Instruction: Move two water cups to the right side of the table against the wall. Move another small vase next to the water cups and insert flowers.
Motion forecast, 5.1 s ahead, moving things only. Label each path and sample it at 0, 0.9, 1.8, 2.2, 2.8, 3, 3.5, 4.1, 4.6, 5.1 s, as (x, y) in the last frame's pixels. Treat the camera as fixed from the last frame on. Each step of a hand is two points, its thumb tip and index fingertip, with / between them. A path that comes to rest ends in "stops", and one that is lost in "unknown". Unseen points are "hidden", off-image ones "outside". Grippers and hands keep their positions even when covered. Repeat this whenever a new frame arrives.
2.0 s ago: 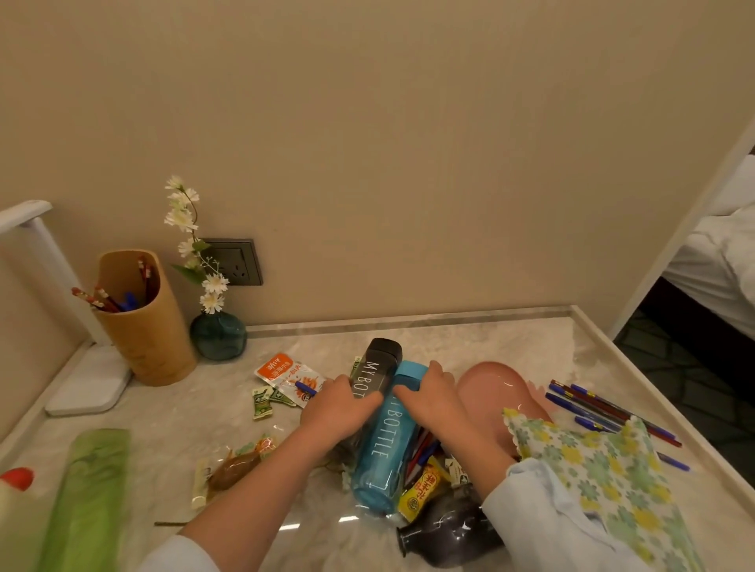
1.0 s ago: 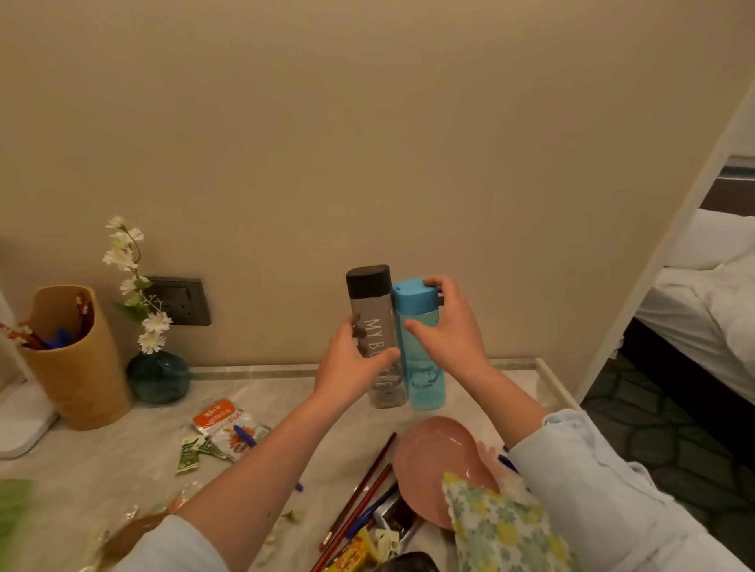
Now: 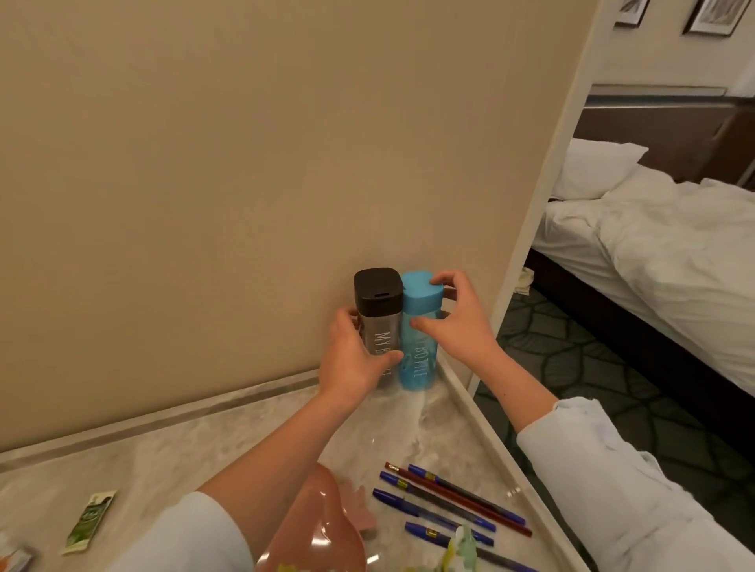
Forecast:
gray water bottle with black lid: (380, 330) (390, 335) stops
floral cushion: (454, 559) (454, 559) (454, 559) outside outside outside outside stops
pink apple-shaped dish: (316, 528) (316, 528) (316, 528) (316, 528) (316, 528) (316, 528) (289, 537) outside outside outside
left hand: (404, 352)/(362, 314) (407, 362)/(368, 325) (382, 507)/(376, 480) outside outside outside (243, 557)/(237, 506) outside outside outside
right hand: (412, 321)/(431, 282) (419, 348)/(444, 313) (400, 489)/(409, 458) outside/(443, 496) outside outside (329, 525)/(357, 490) (166, 507)/(160, 445) outside outside

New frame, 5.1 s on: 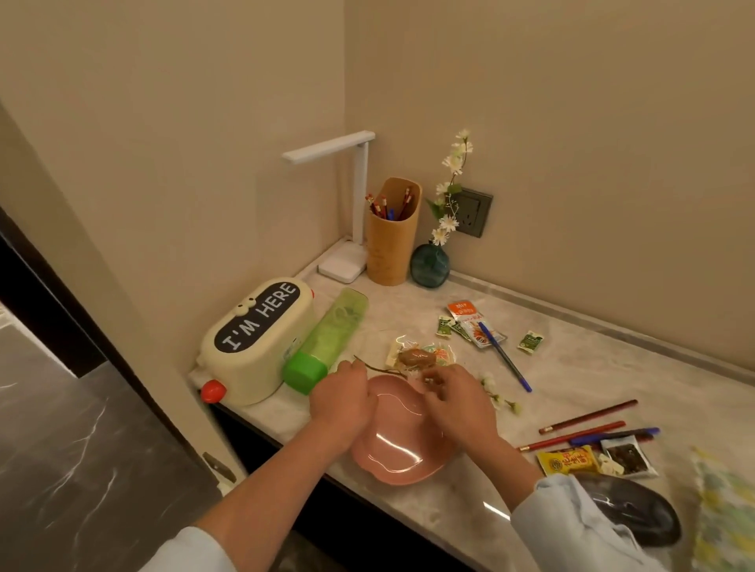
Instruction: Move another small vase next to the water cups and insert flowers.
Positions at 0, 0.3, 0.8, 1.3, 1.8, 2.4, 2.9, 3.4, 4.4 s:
white flower stem: (454, 387) (454, 387) (453, 369) (540, 367) (565, 363) (603, 259) (642, 222) (681, 264) outside
dark purple glass vase: (623, 509) (623, 509) (623, 509) (623, 509) (581, 506) (614, 447) (628, 391) (698, 393) outside
left hand: (369, 384)/(361, 368) (412, 374)/(411, 358) (430, 372)/(443, 338) (516, 373)/(518, 377) (551, 393)/(565, 400) (591, 300)/(615, 308) (631, 280)/(654, 286) (729, 330)/(747, 327) outside
right hand: (428, 388)/(421, 369) (468, 388)/(461, 358) (487, 365)/(471, 358) (600, 368)/(623, 322) (590, 538)/(578, 469) (587, 460)/(590, 405) (595, 388)/(617, 356) (659, 379)/(682, 351) (734, 366)/outside

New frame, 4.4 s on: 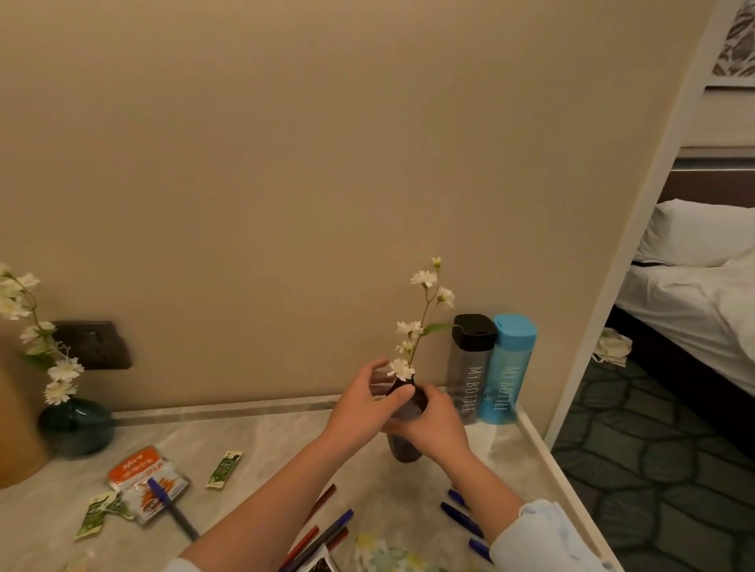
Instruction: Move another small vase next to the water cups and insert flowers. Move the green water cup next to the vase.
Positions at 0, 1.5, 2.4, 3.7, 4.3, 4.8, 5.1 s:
green water bottle: outside outside outside outside outside (164, 517) (338, 442)
white flower stem: (418, 327) (366, 324) stops
dark purple glass vase: (406, 421) (344, 389) stops
left hand: (409, 386)/(391, 359) (336, 409)/(328, 378) (254, 460)/(248, 436) outside outside (153, 481)/(186, 491) (308, 442)/(327, 450)
right hand: (373, 419)/(402, 386) (342, 410)/(353, 372) (283, 461)/(294, 433) outside outside outside/(188, 461) (337, 453)/(364, 403)

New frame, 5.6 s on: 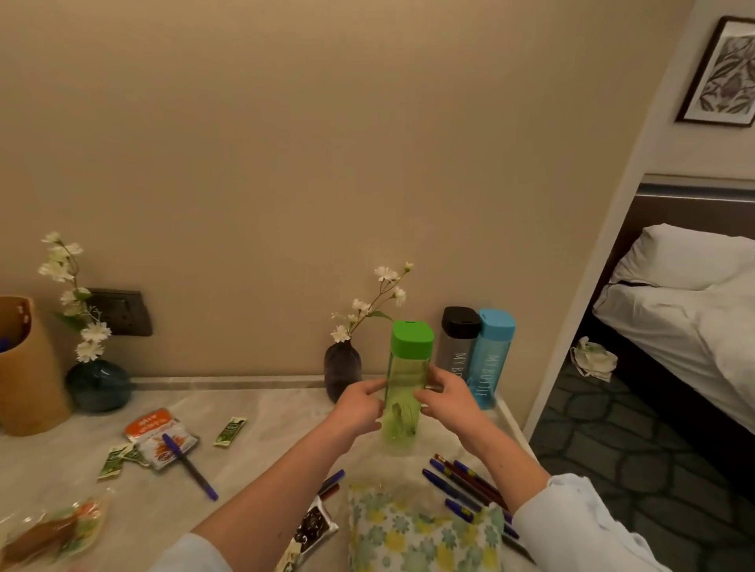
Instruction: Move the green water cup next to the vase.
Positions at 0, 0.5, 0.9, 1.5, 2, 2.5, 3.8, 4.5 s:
green water bottle: (406, 381) (410, 368) (418, 362) (422, 357) stops
white flower stem: (368, 307) (368, 307) (368, 307) (368, 307) (368, 307) (368, 307) (399, 307) (410, 303)
dark purple glass vase: (342, 370) (342, 370) (342, 370) (342, 370) (342, 370) (342, 370) (369, 371) (384, 371)
left hand: (379, 408)/(394, 382) (394, 388)/(406, 365) (411, 391)/(396, 368) (408, 401)/(401, 365) (408, 397)/(401, 374) (377, 391)/(383, 380) (357, 391)/(357, 358) (373, 395)/(370, 363)
right hand: (416, 393)/(407, 369) (414, 386)/(426, 361) (424, 392)/(431, 370) (416, 403)/(419, 384) (419, 401)/(421, 383) (408, 399)/(401, 385) (382, 393)/(382, 376) (393, 405)/(395, 381)

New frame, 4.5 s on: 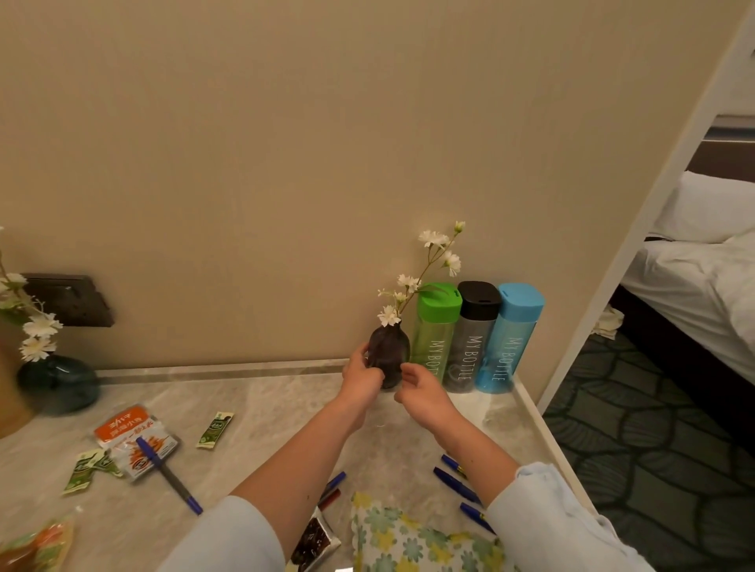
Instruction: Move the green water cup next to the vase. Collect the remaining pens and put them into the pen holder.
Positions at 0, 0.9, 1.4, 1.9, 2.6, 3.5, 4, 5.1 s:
bunch of blue pens and red pencil: (477, 475) (477, 475) (500, 488) (491, 453) (216, 398) outside hidden hidden
blue ballpoint pen: (170, 475) (170, 475) (170, 475) (170, 475) (170, 475) (170, 475) (170, 475) (202, 454)
left hand: (377, 384)/(372, 346) (453, 477)/(454, 451) (455, 485)/(449, 452) (454, 451)/(445, 434) (200, 370)/(214, 374) outside outside (197, 447)/(195, 449)
right hand: (400, 397)/(401, 367) (487, 478)/(484, 441) (493, 480)/(496, 464) (490, 447)/(487, 445) (207, 387)/(183, 403) outside outside (196, 484)/(196, 468)

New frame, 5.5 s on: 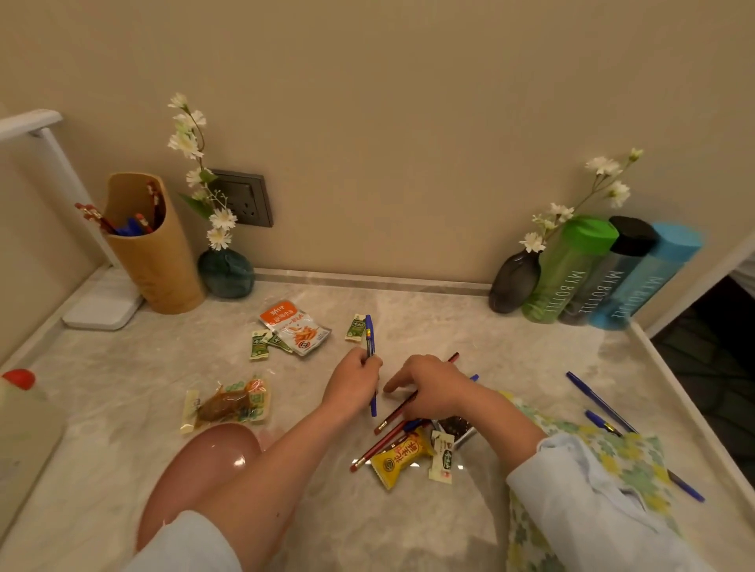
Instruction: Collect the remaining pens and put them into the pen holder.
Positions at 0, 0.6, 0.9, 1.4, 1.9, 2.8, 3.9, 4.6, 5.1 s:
blue ballpoint pen: (372, 364) (355, 348) (350, 344) (302, 301) (145, 175) (148, 213) hidden hidden hidden
pair of red pencils: (413, 407) (416, 386) (404, 387) (333, 319) (149, 190) (141, 209) hidden hidden hidden
blue pen and red pencil pair: (431, 415) (431, 415) (431, 415) (431, 415) (431, 415) (431, 415) (431, 415) (427, 410) (433, 370)
left hand: (376, 357)/(378, 367) (363, 347)/(367, 356) (361, 343)/(366, 353) (306, 296)/(311, 299) (142, 172)/(136, 163) (136, 203)/(129, 184) (421, 397)/(414, 368) (430, 433)/(408, 385) (421, 420)/(414, 401)
right hand: (403, 411)/(382, 387) (396, 387)/(386, 385) (390, 381)/(385, 376) (323, 302)/(311, 301) (148, 184)/(131, 175) (150, 204)/(140, 182) (425, 401)/(412, 381) (427, 414)/(420, 405) (440, 374)/(427, 366)

